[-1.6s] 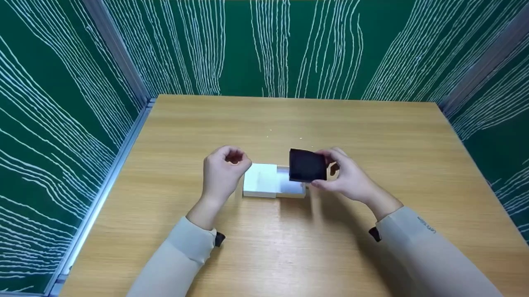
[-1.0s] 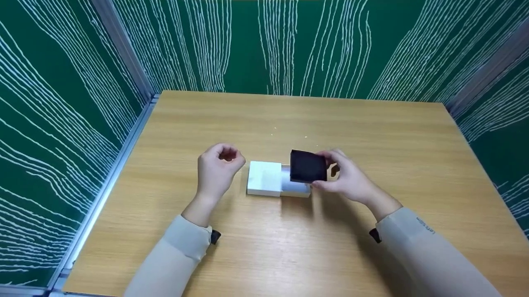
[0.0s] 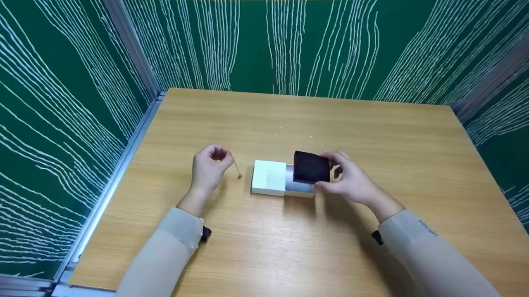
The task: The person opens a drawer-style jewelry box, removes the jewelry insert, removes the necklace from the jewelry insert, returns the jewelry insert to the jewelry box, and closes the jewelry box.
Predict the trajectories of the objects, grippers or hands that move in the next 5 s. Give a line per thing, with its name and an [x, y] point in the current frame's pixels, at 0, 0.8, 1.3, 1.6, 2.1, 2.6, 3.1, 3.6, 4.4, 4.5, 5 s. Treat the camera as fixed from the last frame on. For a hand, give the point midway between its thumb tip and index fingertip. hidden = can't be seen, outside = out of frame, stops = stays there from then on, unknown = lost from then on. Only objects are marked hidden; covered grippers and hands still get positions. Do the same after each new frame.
black jewelry insert: [312, 167] [313, 166] [312, 164] [313, 164] [312, 164] [311, 165] [315, 170] [314, 173] [308, 178] [307, 178] [302, 179]
left hand: [241, 153] [245, 155] [249, 162] [251, 167] [252, 170] [258, 165] [268, 171] stops
right hand: [328, 169] [330, 167] [329, 166] [329, 166] [329, 165] [327, 166] [332, 171] [331, 174] [324, 178] [323, 178] [318, 178]

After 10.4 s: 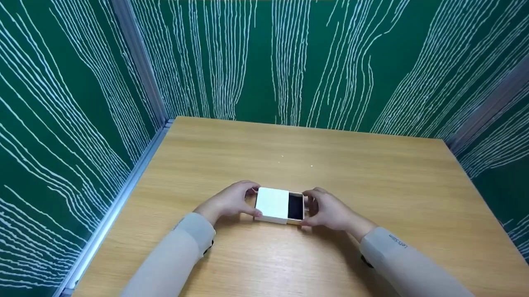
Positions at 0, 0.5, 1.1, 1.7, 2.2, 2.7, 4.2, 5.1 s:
right hand: [311, 207] [308, 207] [306, 207] [303, 206] [299, 206] [298, 206] [298, 209] [298, 201]

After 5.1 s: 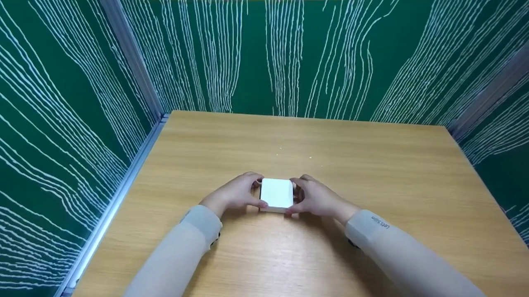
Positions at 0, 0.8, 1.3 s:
white drawer-style jewelry box: [277, 195] [306, 192] [320, 201]
left hand: [278, 190] [307, 187] [321, 197]
right hand: [298, 193] [327, 192] [340, 202]

